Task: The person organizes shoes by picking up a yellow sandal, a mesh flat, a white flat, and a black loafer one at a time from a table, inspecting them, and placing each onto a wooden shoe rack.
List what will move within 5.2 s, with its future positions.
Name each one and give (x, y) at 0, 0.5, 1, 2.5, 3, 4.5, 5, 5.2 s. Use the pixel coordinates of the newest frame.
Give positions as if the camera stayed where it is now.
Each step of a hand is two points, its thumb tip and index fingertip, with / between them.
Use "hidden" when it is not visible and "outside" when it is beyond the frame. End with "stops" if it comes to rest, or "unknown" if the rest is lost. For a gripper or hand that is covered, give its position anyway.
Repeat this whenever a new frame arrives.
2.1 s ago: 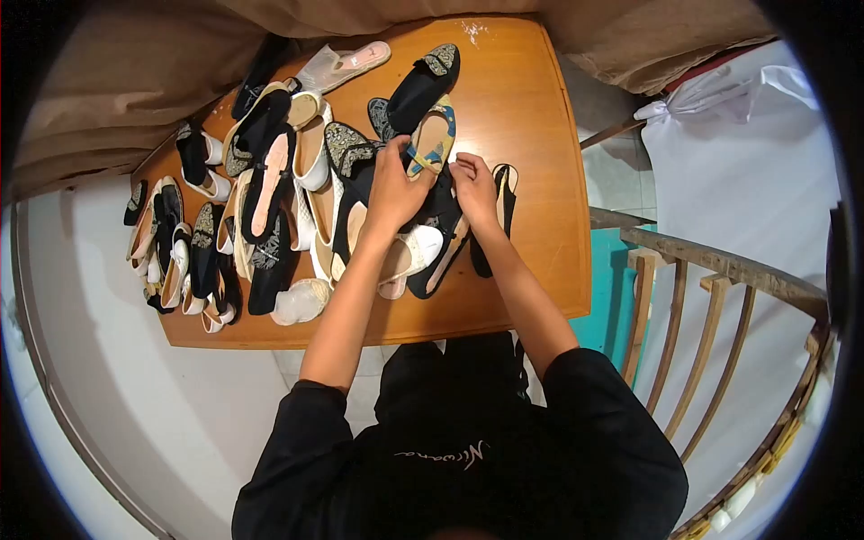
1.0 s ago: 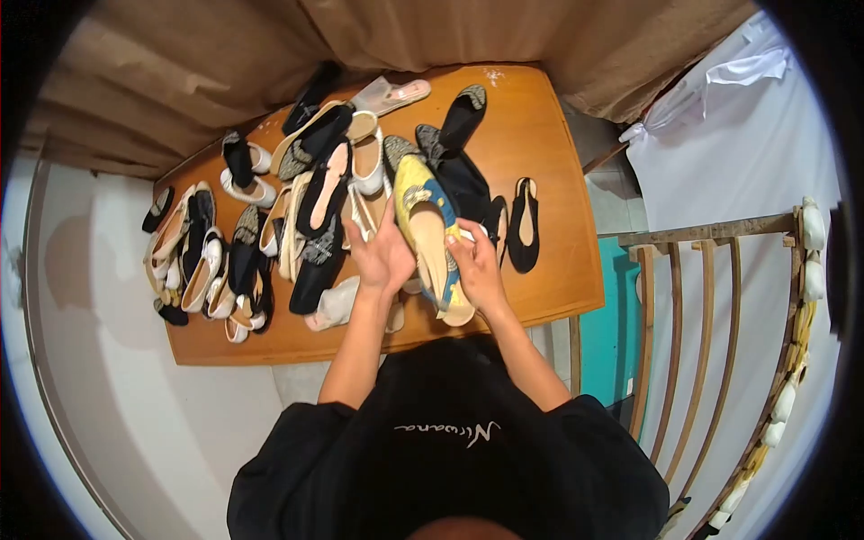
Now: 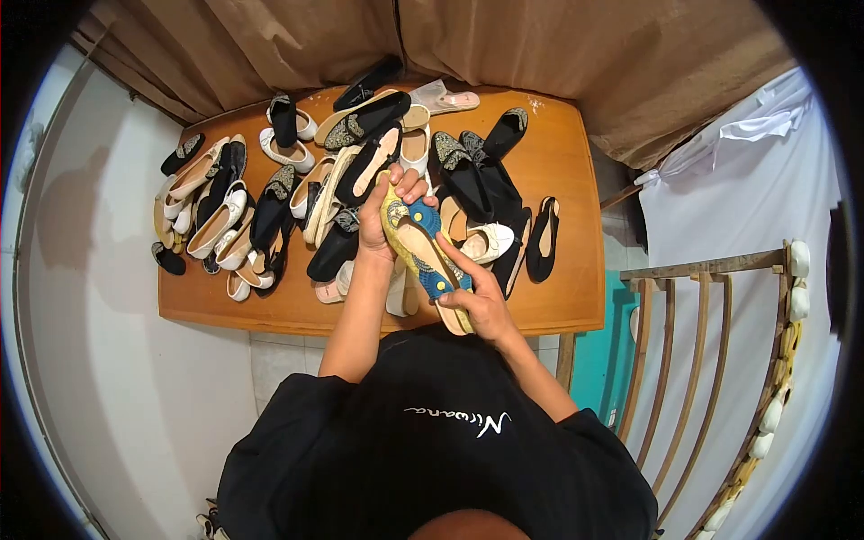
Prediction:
yellow and blue slingback sandal: (425, 254) (410, 259) (375, 284) (611, 522) outside (639, 536) stops
left hand: (381, 175)/(390, 182) (389, 214)/(394, 171) (342, 257)/(351, 194) (653, 489)/(656, 493) (651, 526)/(650, 531) (668, 516)/(683, 511) outside outside
right hand: (446, 301)/(440, 235) (438, 313)/(429, 246) (403, 333)/(398, 267) outside/(599, 535) outside (625, 539)/outside outside outside

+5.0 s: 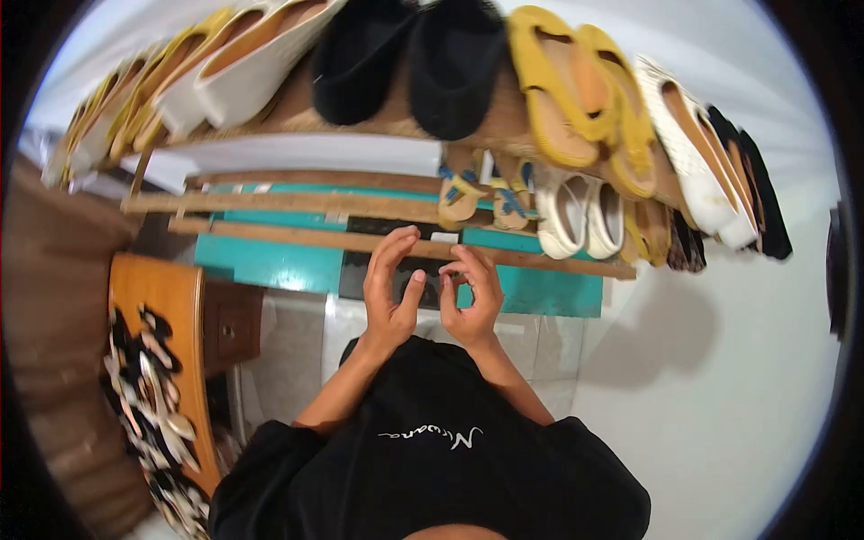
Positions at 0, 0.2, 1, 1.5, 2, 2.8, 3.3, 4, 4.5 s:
beige floral mesh flat: (149, 445) (149, 445) (149, 445) (149, 445) (149, 445) (149, 445) (144, 447) (136, 462) (119, 454)
left hand: (420, 272)/(413, 238) (378, 310)/(361, 283) (233, 448)/(219, 440) (212, 485)/(203, 481) (172, 475)/(168, 473) (163, 470)/(161, 469) (165, 461)/(169, 460) (158, 478)/(164, 474) (132, 447)/(127, 451)
right hand: (445, 276)/(457, 246) (396, 294)/(397, 262) (243, 433)/(215, 403) (213, 466)/(192, 451) (178, 453)/(167, 446) (157, 458)/(152, 455) (155, 468)/(149, 454) (159, 489)/(155, 484) (115, 421)/(114, 419)

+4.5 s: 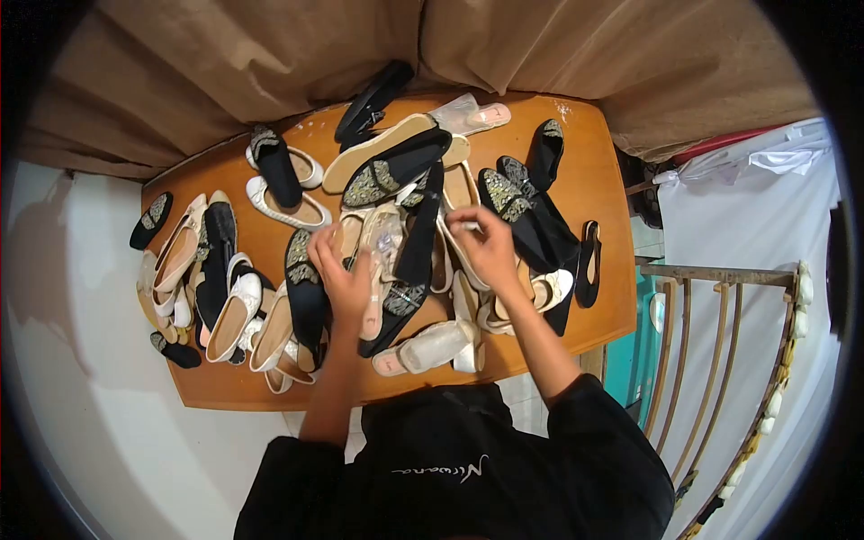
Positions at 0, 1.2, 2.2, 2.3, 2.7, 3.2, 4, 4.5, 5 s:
cream mesh flat: (425, 348) (425, 348) (430, 345) (427, 339) (442, 355) (414, 345) (424, 407) (491, 441) (548, 489)
cream mesh flat: (468, 115) (496, 192) (381, 305) (381, 305) (375, 314) (356, 318) stops
beige floral mesh flat: hidden (345, 199) (320, 254) (320, 254) (320, 254) (320, 254) (320, 254) (320, 254) hidden
left hand: (367, 250)/(335, 225) (338, 239)/(314, 227) (371, 348)/(368, 327) (369, 347)/(368, 326) (365, 353)/(364, 329) (355, 354)/(348, 329) (399, 388)/(405, 341) (503, 442)/(510, 395) (582, 475)/(586, 462)
right hand: (455, 227)/(453, 218) (514, 215)/(521, 217) (436, 362)/(441, 356) (436, 352)/(438, 346) (474, 347)/(472, 334) (425, 361)/(425, 318) (442, 427)/(439, 377) (505, 439)/(496, 417) (562, 486)/(552, 469)

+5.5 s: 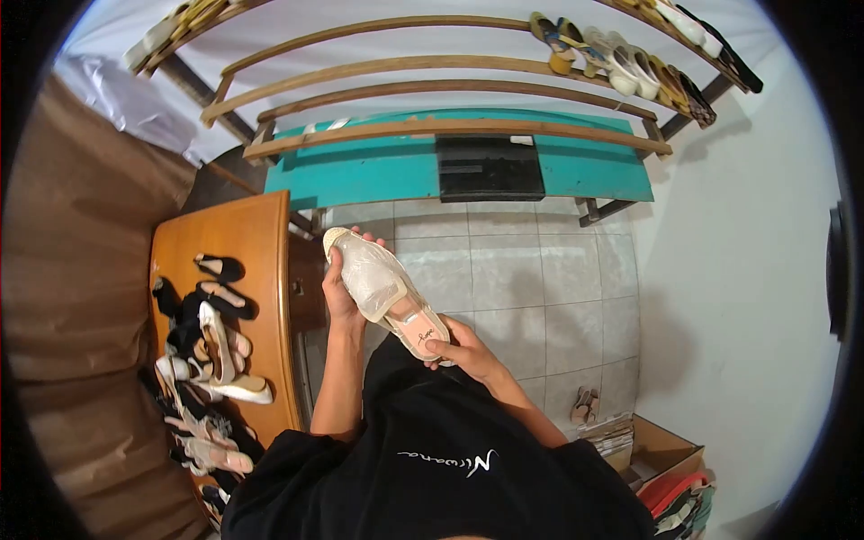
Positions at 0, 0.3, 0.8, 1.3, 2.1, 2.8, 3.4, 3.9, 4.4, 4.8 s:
cream mesh flat: (386, 293) (427, 210) (476, 92) (522, 48) (526, 48) (520, 39) stops
left hand: (331, 248)/(357, 229) (379, 161)/(405, 154) (442, 48)/(460, 57) (505, 18)/(489, 26) (504, 15)/outside (481, 88)/(470, 80) (360, 264)/(342, 263) (326, 429)/(316, 432) (293, 471)/(283, 479) (239, 472)/(235, 475)
right hand: (431, 342)/(415, 336) (464, 270)/(457, 258) (511, 154)/(497, 145) (538, 78)/(537, 78) (535, 70)/(537, 74) (500, 107)/(499, 102) (387, 247)/(377, 245) (336, 406)/(330, 403) (279, 447)/(279, 445) (234, 451)/(235, 449)

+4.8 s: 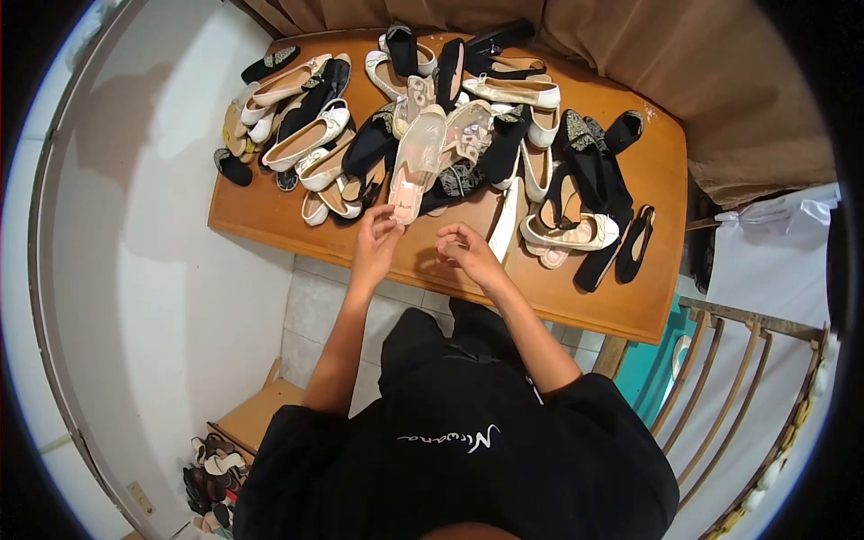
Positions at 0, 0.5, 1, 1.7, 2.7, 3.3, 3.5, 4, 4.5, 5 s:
cream mesh flat: (417, 163) (420, 162) (419, 170) (503, 317) (548, 516) (598, 539) (613, 539) outside (649, 530) (648, 529)
left hand: (400, 229)/(392, 209) (410, 152)/(403, 149) (410, 156)/(414, 153) (500, 265)/(568, 281) (582, 503)/(578, 506) (622, 526)/(614, 529) (638, 524)/(639, 520) (656, 532)/(663, 526) (673, 521)/(680, 519) (673, 518)/(680, 521)
right hand: (441, 246)/(439, 235) (410, 215)/(417, 206) (387, 213)/(402, 202) (446, 365)/(473, 334) (501, 528)/(525, 515) outside outside outside (632, 533)/(640, 538) (635, 532)/(642, 537)

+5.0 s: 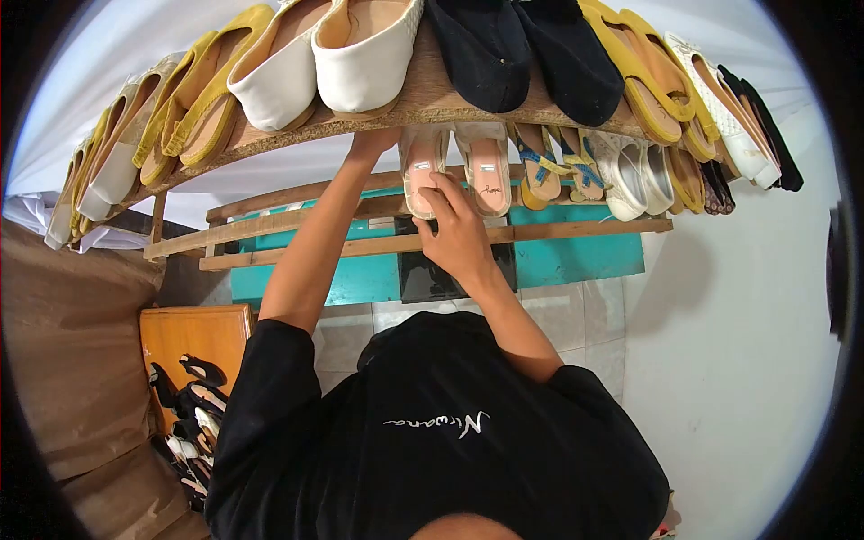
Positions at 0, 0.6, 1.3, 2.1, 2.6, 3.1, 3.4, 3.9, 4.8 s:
beige floral mesh flat: (219, 497) (219, 497) (219, 497) (219, 497) (219, 497) (216, 497) (215, 507) (222, 511) (242, 524)
beige floral mesh flat: (215, 511) (215, 511) (215, 511) (215, 511) (215, 511) (215, 511) (218, 526) (226, 525) (230, 503)
left hand: (405, 102)/(406, 81) (381, 211)/(368, 189) (291, 457)/(283, 458) outside (254, 526)/(250, 527) (229, 514)/(223, 516) (225, 533)/(225, 537) outside (217, 523)/(211, 514)
right hand: (420, 221)/(425, 193) (414, 259)/(404, 211) (293, 443)/(282, 444) (291, 527)/(287, 526) (257, 516)/(256, 512) (242, 510)/(246, 502) (233, 514)/(237, 511) (231, 506)/(230, 501) (217, 496)/(222, 489)

